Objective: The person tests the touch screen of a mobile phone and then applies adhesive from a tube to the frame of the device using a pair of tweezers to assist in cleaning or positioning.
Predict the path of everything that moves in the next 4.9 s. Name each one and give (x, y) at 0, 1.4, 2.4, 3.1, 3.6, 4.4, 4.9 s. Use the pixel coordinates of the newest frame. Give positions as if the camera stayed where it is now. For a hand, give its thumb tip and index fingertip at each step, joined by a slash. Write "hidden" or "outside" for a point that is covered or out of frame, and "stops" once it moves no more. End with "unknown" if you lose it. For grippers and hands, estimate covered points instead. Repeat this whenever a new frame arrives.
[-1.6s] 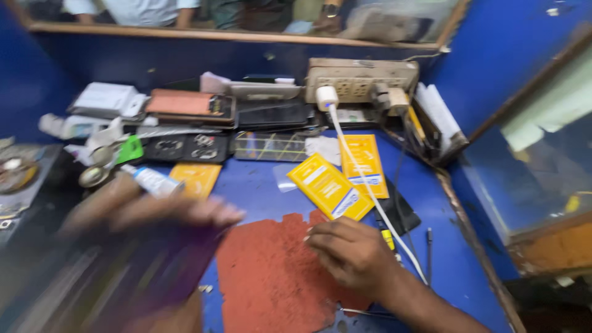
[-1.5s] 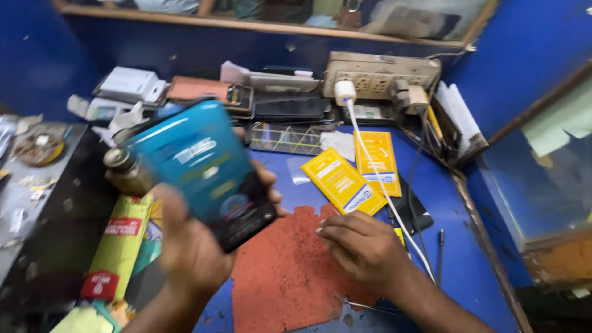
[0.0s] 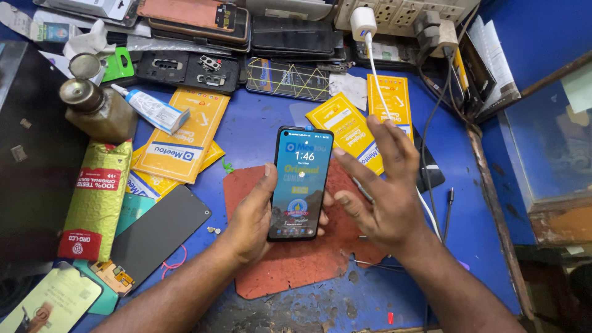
black smartphone: (301, 183) (291, 177) (286, 177) (280, 175) (272, 169) stops
left hand: (265, 165)/(319, 180) (257, 167)/(298, 162) (252, 169)/(294, 164) (244, 160)/(301, 161) (232, 153)/(293, 145) stops
right hand: (332, 197)/(335, 157) (294, 238)/(287, 194) (300, 228)/(295, 189) (321, 214)/(317, 185) (315, 223)/(308, 194) (310, 228)/(300, 199) (307, 236)/(291, 212)

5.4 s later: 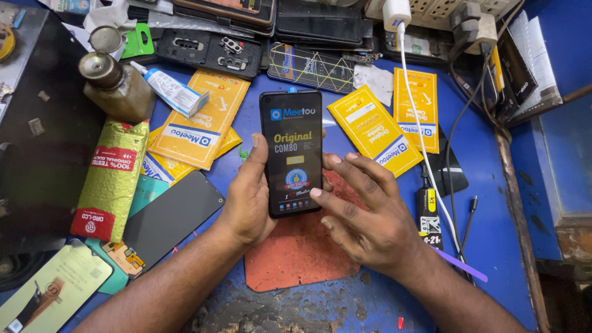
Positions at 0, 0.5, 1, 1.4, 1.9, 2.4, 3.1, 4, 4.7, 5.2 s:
black smartphone: (292, 153) (292, 155) (298, 162) (303, 166) (304, 165) (306, 167) (302, 165) (289, 158) (292, 159) (288, 156)
left hand: (253, 135)/(308, 135) (252, 136)/(312, 140) (260, 145)/(317, 150) (267, 147)/(321, 156) (265, 146)/(321, 152) (270, 150)/(315, 152) (265, 147)/(320, 156) (248, 138)/(310, 137) (252, 139)/(312, 142) (246, 137)/(309, 137)
right hand: (324, 221)/(316, 193) (325, 219)/(317, 189) (320, 223)/(312, 183) (325, 218)/(322, 178) (328, 215)/(326, 175) (322, 221)/(317, 178) (325, 216)/(323, 174) (322, 236)/(298, 220) (339, 211)/(323, 194) (326, 234)/(300, 214)

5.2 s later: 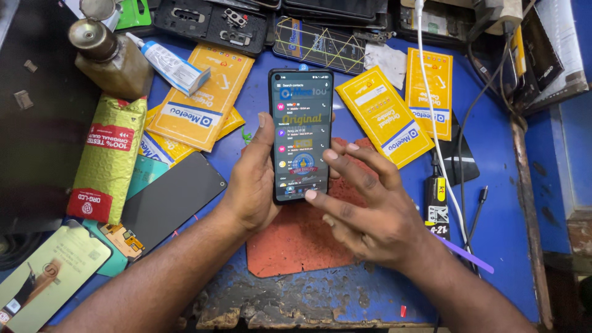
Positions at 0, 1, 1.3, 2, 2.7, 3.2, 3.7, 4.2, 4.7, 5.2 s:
black smartphone: (302, 136) (303, 131) (305, 133) (334, 148) (304, 176) (292, 183) (297, 177) (304, 178) (308, 172) (319, 219)
left hand: (258, 113)/(324, 116) (250, 108)/(329, 117) (251, 110)/(334, 122) (292, 131)/(354, 130) (310, 177)/(262, 119) (304, 191)/(251, 131) (295, 194)/(250, 143) (286, 198)/(252, 149) (297, 165)/(261, 127) (330, 205)/(342, 187)
right hand: (337, 218)/(312, 197) (355, 192)/(351, 171) (358, 195)/(352, 173) (352, 179)/(339, 150) (321, 209)/(314, 166) (321, 206)/(310, 166) (337, 175)/(317, 156) (336, 178)/(318, 154) (333, 182)/(324, 150) (337, 239)/(318, 216)

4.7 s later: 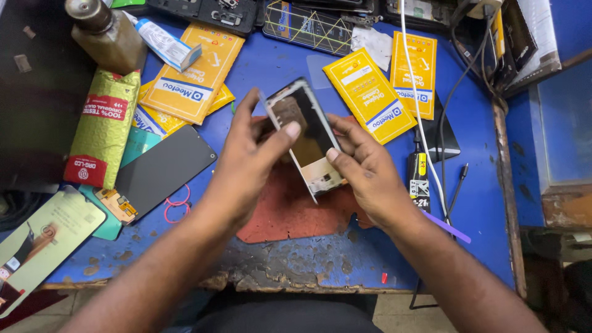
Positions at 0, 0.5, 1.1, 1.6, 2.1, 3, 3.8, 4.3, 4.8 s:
black smartphone: (305, 139) (313, 188) (309, 197) (307, 199) (306, 199) (273, 190) (303, 195) stops
brownish dispenser bottle with metal flip lid: (106, 37) (106, 37) (106, 37) (106, 37) (106, 37) (158, 40) (299, 139) (295, 154) (295, 154)
metal tweezers: (408, 242) (408, 242) (408, 242) (408, 242) (408, 242) (408, 242) (408, 242) (411, 247) (424, 245)
left hand: (294, 130)/(258, 90) (325, 175)/(339, 158) (306, 173)/(329, 160) (287, 167)/(306, 153) (293, 178)/(301, 157) (262, 175)/(261, 164) (282, 178)/(276, 159) (245, 141)/(238, 135) (158, 205)/(158, 190)
right hand: (330, 151)/(323, 118) (331, 208)/(313, 185) (357, 247)/(326, 222) (378, 233)/(360, 206) (410, 170)/(403, 150) (189, 64)/(185, 23) (321, 163)/(308, 109) (413, 254)/(414, 234) (408, 246)/(425, 236)

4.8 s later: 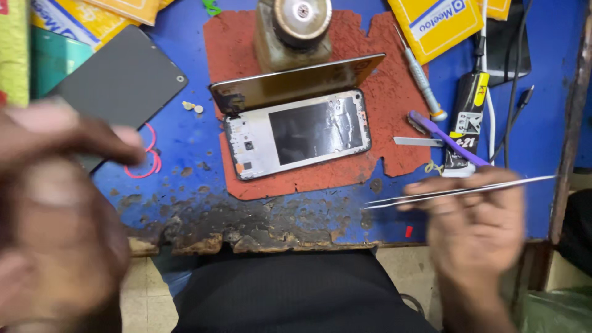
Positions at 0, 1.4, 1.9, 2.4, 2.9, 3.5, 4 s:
metal tweezers: (460, 191) (402, 269) (403, 268) (403, 267) (400, 269) (399, 276) (406, 274)
left hand: (53, 175)/(41, 149) (287, 232)/(283, 239) (291, 233)/(283, 244) (291, 235)/(285, 243) (291, 235)/(285, 247) stops
right hand: (445, 200)/(471, 187) (342, 242)/(358, 236) (343, 240)/(361, 232) (343, 241)/(360, 232) (341, 243)/(357, 237) (344, 247)/(359, 242) (346, 243)/(359, 241)

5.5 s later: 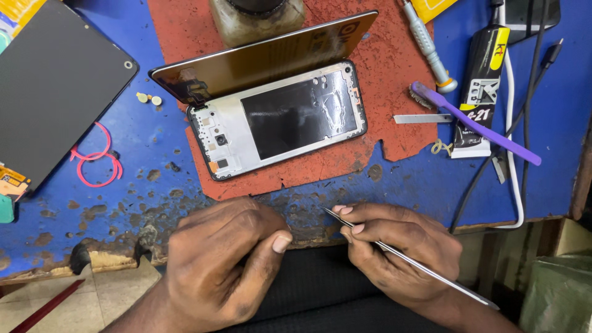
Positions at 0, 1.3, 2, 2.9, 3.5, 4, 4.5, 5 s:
metal tweezers: (411, 260) (415, 272) (455, 246) (443, 240) (467, 207) (468, 220) (462, 237) (452, 260)
left hand: (281, 228)/(275, 240) (322, 206)/(338, 193) (319, 201)/(336, 188) (314, 195)/(337, 181) (321, 210)/(332, 195) (320, 209)/(333, 198) (321, 206)/(332, 196) (323, 205)/(335, 195)
right hand: (344, 230)/(359, 229) (355, 228)/(387, 239) (375, 218)/(407, 217) (369, 212)/(409, 208) (392, 205)/(438, 190) (388, 211)/(442, 196) (386, 215)/(439, 207) (374, 231)/(421, 228)

